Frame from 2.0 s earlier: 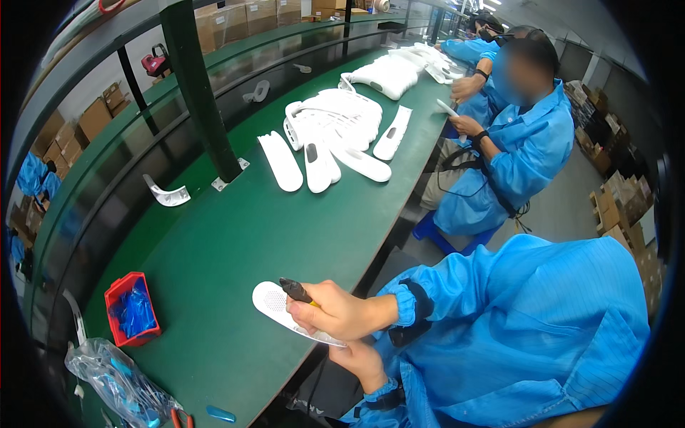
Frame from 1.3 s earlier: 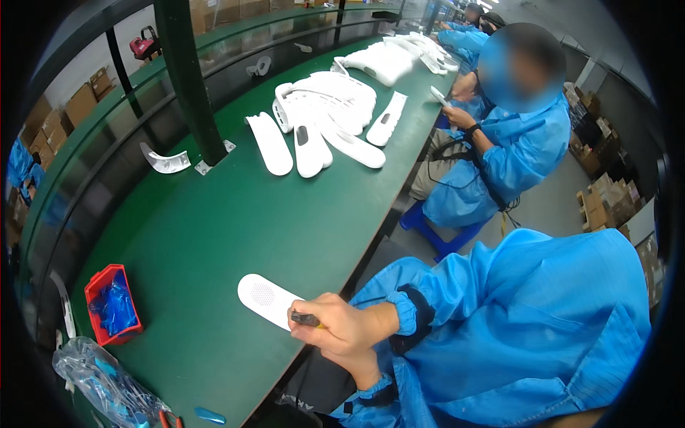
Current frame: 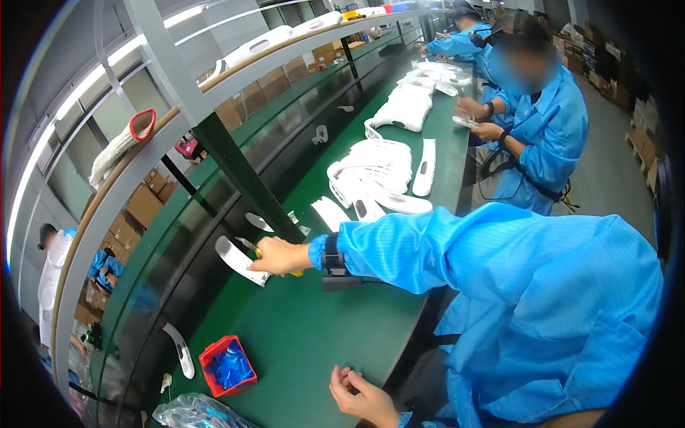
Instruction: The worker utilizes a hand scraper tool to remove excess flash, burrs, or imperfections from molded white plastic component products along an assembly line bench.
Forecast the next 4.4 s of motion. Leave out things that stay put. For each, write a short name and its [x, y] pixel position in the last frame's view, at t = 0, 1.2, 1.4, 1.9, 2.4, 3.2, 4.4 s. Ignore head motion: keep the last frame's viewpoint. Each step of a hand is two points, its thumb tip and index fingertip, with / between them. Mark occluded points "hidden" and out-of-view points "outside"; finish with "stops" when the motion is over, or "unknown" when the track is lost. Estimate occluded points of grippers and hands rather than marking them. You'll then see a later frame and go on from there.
yellow-handled cutting pliers: [260, 253] [192, 336] [198, 318] [226, 247] [326, 306] [356, 324] [357, 317]
curved white plastic shell: [242, 262] [254, 222] stops
curved white plastic shell: [180, 350] [195, 331] [202, 316] [233, 294] [377, 340] [406, 351] [405, 348]
left hand: [352, 373]/[340, 368] [365, 366]/[357, 363] [365, 365]/[358, 362] [349, 376]/[336, 370] [373, 377]/[386, 340] [395, 370]/[410, 340] [400, 366]/[413, 339]
right hand: [257, 272]/[276, 272] [209, 352]/[200, 335] [218, 347]/[208, 333] [206, 267]/[220, 272] [323, 316]/[341, 323] [356, 334]/[360, 338] [352, 338]/[360, 338]

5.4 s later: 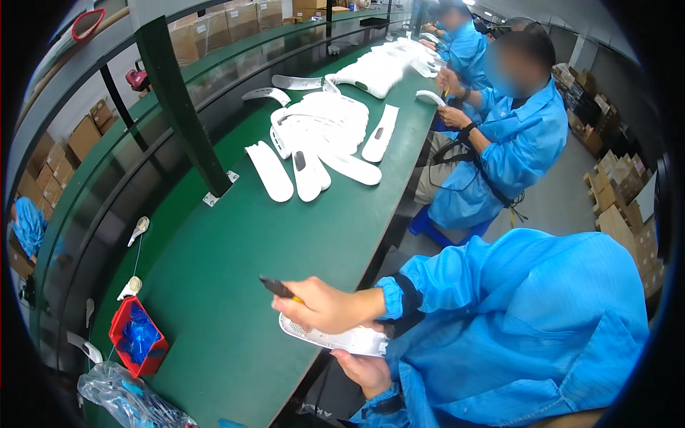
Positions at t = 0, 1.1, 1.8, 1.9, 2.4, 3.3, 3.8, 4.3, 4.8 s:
yellow-handled cutting pliers: [284, 291] [293, 314] [306, 320] [318, 327] [328, 287] [322, 358] [346, 318] [213, 235] hidden
curved white plastic shell: [332, 336] [301, 325] [300, 325] [302, 317] [309, 329] [299, 324] [280, 351] [179, 253] [219, 134]
curved white plastic shell: [86, 347] [86, 347] [86, 347] [86, 347] [86, 347] [86, 347] [86, 347] [86, 347] [114, 252]
left hand: [331, 351]/[340, 322] [339, 342]/[338, 333] [341, 343]/[339, 334] [344, 337]/[341, 330] [348, 338]/[347, 328] [343, 336]/[344, 327] [327, 350]/[310, 336] [262, 367]/[239, 355] [273, 351]/[267, 346]
right hand: [277, 303]/[269, 292] [285, 328]/[294, 328] [295, 334]/[297, 331] [305, 338]/[306, 332] [316, 320]/[322, 325] [306, 363]/[312, 357] [339, 348]/[331, 330] [213, 258]/[219, 250] [155, 245]/[155, 236]

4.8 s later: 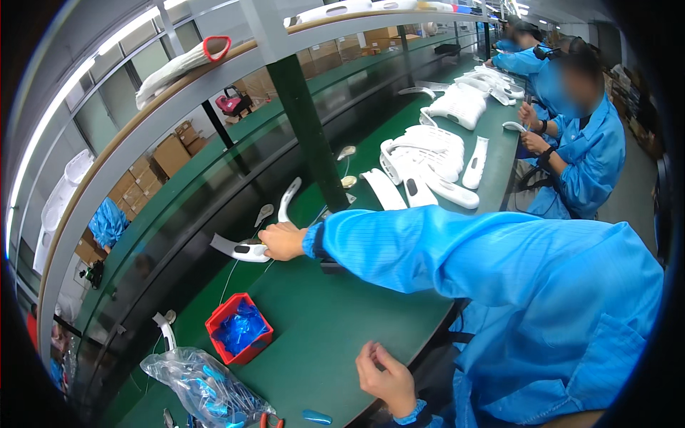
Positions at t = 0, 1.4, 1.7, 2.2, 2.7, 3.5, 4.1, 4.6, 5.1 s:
yellow-handled cutting pliers: hidden [377, 271] [405, 279] [397, 300] [399, 320] [403, 286] [407, 317] [406, 303] [402, 288]
curved white plastic shell: [241, 250] [453, 322] [453, 321] [450, 326] [445, 329] [451, 324] [440, 328] [443, 324] [445, 323]
left hand: [378, 349]/[373, 345] [412, 358]/[435, 331] [417, 352]/[441, 327] [417, 354]/[438, 326] [419, 356]/[440, 331] [419, 352]/[436, 323] [419, 356]/[432, 330] [419, 352]/[438, 326] [468, 350]/[456, 340]
right hand: [270, 253]/[269, 245] [382, 283]/[385, 287] [409, 285]/[405, 292] [396, 311]/[401, 319] [396, 330]/[400, 329] [399, 297]/[393, 303] [400, 324]/[398, 320] [400, 313]/[397, 311] [395, 302]/[399, 309]

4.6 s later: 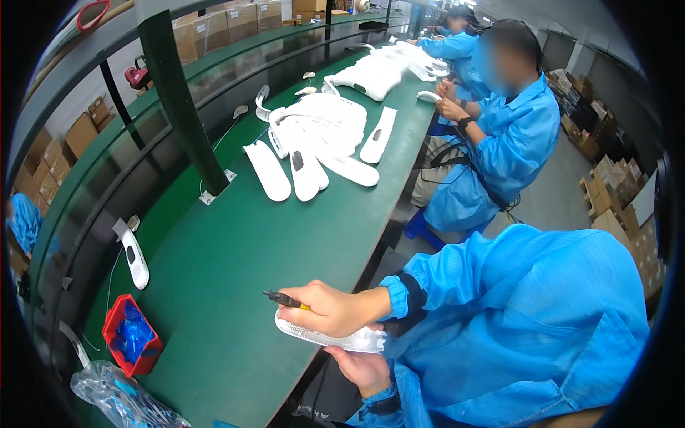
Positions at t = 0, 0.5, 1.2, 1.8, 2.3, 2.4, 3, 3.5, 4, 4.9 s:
yellow-handled cutting pliers: [289, 301] [283, 282] [301, 303] [329, 335] [300, 308] [302, 309] [314, 313] [306, 303] [228, 227] [254, 112]
curved white plastic shell: [330, 334] [340, 329] [307, 316] [306, 308] [294, 322] [295, 323] [298, 312] [293, 328] [194, 232] [191, 111]
curved white plastic shell: [133, 255] [133, 255] [133, 255] [133, 255] [133, 255] [133, 255] [133, 255] [133, 255] [133, 255] [254, 139]
left hand: [319, 350]/[338, 318] [378, 344]/[363, 332] [342, 336]/[349, 330] [344, 337]/[345, 328] [343, 332]/[353, 327] [344, 333]/[353, 327] [345, 337]/[333, 327] [337, 333]/[297, 325] [275, 352]/[243, 341] [263, 354]/[258, 348]
right hand: [281, 314]/[280, 310] [274, 300]/[283, 306] [292, 319]/[300, 323] [317, 345]/[319, 338] [287, 323]/[293, 328] [288, 325]/[293, 329] [304, 339]/[307, 334] [311, 325]/[298, 314] [207, 232]/[225, 249] [240, 125]/[244, 120]

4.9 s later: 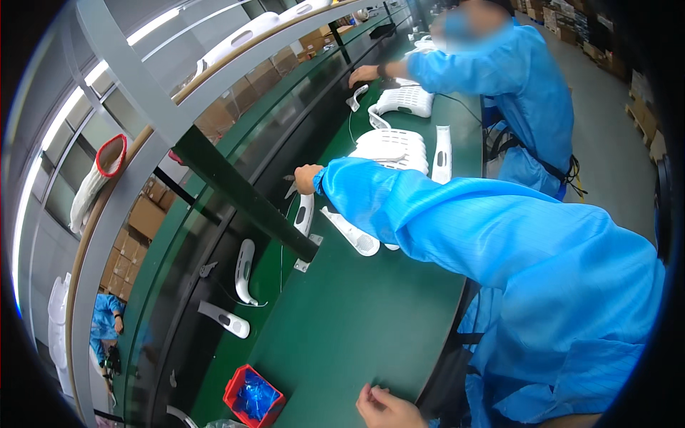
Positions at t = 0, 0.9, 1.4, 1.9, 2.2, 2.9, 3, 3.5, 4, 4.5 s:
yellow-handled cutting pliers: [292, 179] [366, 270] [366, 340] [246, 285] [264, 293] [356, 322] [361, 326] [366, 368] [378, 377] [378, 361]
curved white plastic shell: [304, 211] [374, 312] [400, 396] [385, 394] [382, 401] [426, 375] [427, 377] [431, 383] [420, 385] [417, 384]
curved white plastic shell: [225, 319] [225, 319] [225, 319] [236, 278] [229, 313] [302, 302] stops
left hand: [367, 394]/[361, 390] [382, 382]/[373, 368] [367, 410]/[382, 371] [371, 412]/[381, 369] [373, 415]/[381, 371] [407, 394]/[430, 357] [407, 391]/[430, 356] [407, 390]/[424, 355] [409, 390]/[421, 359] [409, 388]/[416, 358]
right hand: [285, 196]/[287, 189] [368, 286]/[351, 269] [372, 357]/[358, 348] [260, 299]/[255, 281] [259, 318]/[254, 307] [365, 330]/[368, 330] [370, 333]/[372, 334] [374, 375]/[386, 378] [381, 385]/[388, 383] [382, 382]/[387, 378]

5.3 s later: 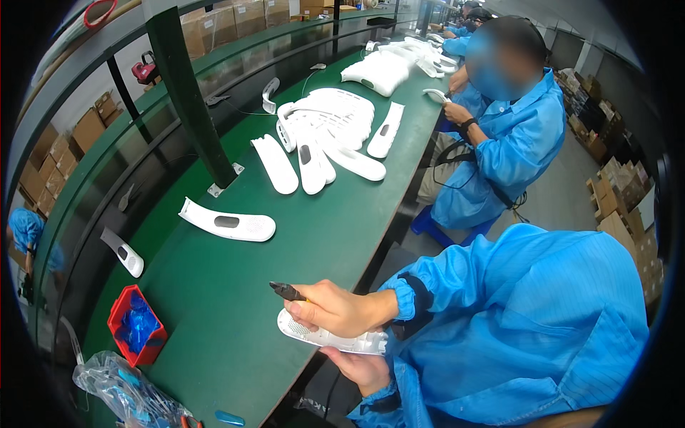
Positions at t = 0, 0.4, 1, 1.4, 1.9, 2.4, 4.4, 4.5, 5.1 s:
yellow-handled cutting pliers: [290, 292] [287, 299] [290, 296] [275, 304] [156, 231] [152, 188] [311, 327] [308, 321] [293, 312]
curved white plastic shell: [332, 336] [332, 335] [331, 336] [331, 339] [310, 340] [307, 340] [297, 322] stops
curved white plastic shell: [123, 253] [123, 253] [123, 253] [123, 253] [123, 253] [138, 189] [202, 265] stops
left hand: [316, 353]/[321, 320] [320, 352]/[324, 320] [315, 355]/[319, 322] [315, 352]/[327, 321] [351, 346]/[336, 335] [352, 349]/[334, 336] [338, 337]/[338, 330] [339, 337]/[338, 331] [341, 333]/[346, 326]
right hand: [291, 308]/[300, 313] [286, 314]/[296, 315] [289, 312]/[295, 315] [277, 315]/[286, 315] [179, 247]/[178, 231] [159, 206]/[168, 199] [304, 335]/[303, 329] [305, 337]/[304, 332] [286, 328]/[291, 328]

